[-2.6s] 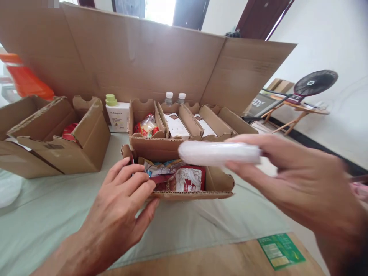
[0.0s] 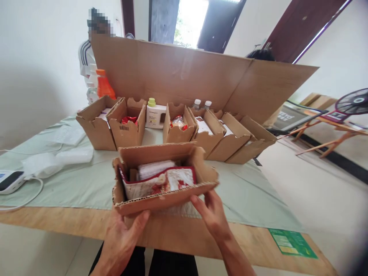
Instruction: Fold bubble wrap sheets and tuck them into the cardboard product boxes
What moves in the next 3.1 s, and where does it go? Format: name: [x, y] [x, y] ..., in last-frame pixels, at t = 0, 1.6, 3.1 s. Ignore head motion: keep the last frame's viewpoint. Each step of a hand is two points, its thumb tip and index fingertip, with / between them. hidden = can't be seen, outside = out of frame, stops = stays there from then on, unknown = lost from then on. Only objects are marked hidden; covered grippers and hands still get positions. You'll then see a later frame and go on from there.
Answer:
cardboard box with white and red snack packs: [164, 182] [151, 145] [151, 128]
left hand: [140, 207]/[124, 183] [155, 190]/[148, 167] [97, 200]/[102, 193]
right hand: [191, 196]/[191, 178] [175, 154]/[166, 152] [132, 127]/[127, 122]

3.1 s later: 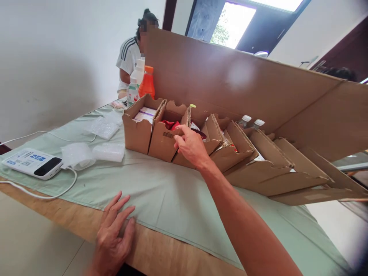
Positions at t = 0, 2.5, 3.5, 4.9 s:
cardboard box with red snack bags: [168, 132] [241, 187] [241, 187] [243, 190]
bubble wrap sheet: [109, 153] [109, 153] [174, 228] [218, 255]
left hand: [129, 217]/[136, 210] [129, 208]/[135, 196] [141, 205]/[141, 192] [206, 207]/[204, 181]
right hand: [177, 138]/[171, 131] [183, 226]/[176, 216] [204, 238]/[193, 222] [263, 223]/[262, 212]

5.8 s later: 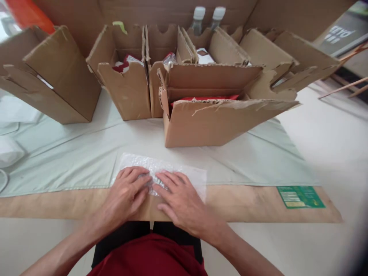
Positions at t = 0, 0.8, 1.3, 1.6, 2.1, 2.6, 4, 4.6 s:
bubble wrap sheet: [161, 176] [163, 191] [147, 180] [145, 167] [144, 166] [146, 170] [139, 187] [182, 196]
left hand: [143, 187]/[154, 181] [118, 170]/[120, 170] [133, 208]/[141, 183] [129, 198]/[137, 187] [134, 195]/[134, 179] [135, 186]/[139, 177] [126, 203]/[121, 176] [150, 174]/[142, 137]
right hand: [162, 202]/[153, 188] [198, 194]/[196, 185] [161, 210]/[157, 202] [174, 201]/[167, 188] [157, 192]/[150, 190] [161, 197]/[154, 188] [150, 192]/[145, 185] [193, 201]/[190, 188]

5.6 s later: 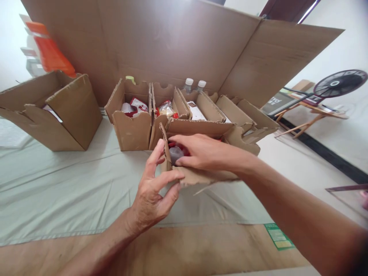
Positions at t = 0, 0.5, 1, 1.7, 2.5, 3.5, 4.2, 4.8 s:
cardboard box with red snack bags: [201, 157] [201, 155] [162, 217] [55, 210] [46, 170] [41, 169] [57, 182] [35, 177]
bubble wrap sheet: [177, 154] [24, 202] stops
left hand: [174, 182]/[183, 173] [182, 178]/[169, 146] [136, 233]/[125, 203] [62, 259]/[25, 235] [105, 245]/[44, 226] [52, 218]/[45, 230] [65, 233]/[57, 257] [48, 224]/[44, 228]
right hand: [180, 157]/[172, 149] [238, 170]/[244, 154] [209, 222]/[206, 221] [118, 187]/[128, 153] [99, 156]/[103, 135] [85, 167]/[90, 131] [103, 170]/[101, 135] [79, 179]/[80, 137]

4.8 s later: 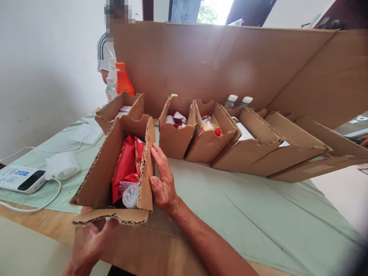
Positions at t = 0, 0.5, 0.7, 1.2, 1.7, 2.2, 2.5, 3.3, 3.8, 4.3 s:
cardboard box with red snack bags: [121, 172] [125, 163] [115, 163] [125, 152] [141, 137] [149, 122] stops
cardboard box with white and purple packs: [120, 110] [120, 110] [120, 110] [120, 110] [120, 110] [120, 110] [120, 110] [90, 166] [117, 176] [201, 171]
left hand: [112, 211]/[108, 214] [130, 205]/[126, 201] [124, 206]/[120, 194] [123, 182]/[116, 177] [138, 175]/[138, 171] [154, 168]/[156, 159] [118, 135]/[118, 118] [167, 181]/[163, 186] [62, 148]/[77, 145] [148, 175]/[161, 167]
right hand: [151, 180]/[152, 147] [167, 175]/[162, 147] [163, 176]/[161, 146] [149, 166]/[152, 142] [160, 167]/[156, 165] [165, 164]/[161, 164] [163, 165]/[160, 164] [169, 154]/[170, 152] [166, 214]/[162, 188] [270, 192]/[237, 172]

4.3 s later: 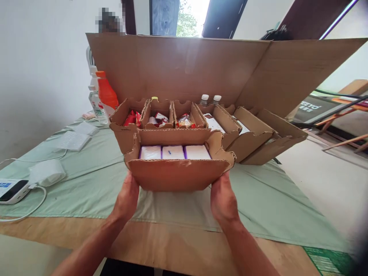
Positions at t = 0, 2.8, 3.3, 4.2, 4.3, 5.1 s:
cardboard box with white and purple packs: [177, 161] [189, 157] stops
bubble wrap sheet: [72, 141] [74, 138] [73, 138] outside outside [182, 211]
left hand: [129, 169]/[142, 162] [76, 145]/[74, 139] [67, 137]/[69, 137] [155, 234]/[147, 234] [159, 264]/[160, 250] [154, 209]/[161, 208]

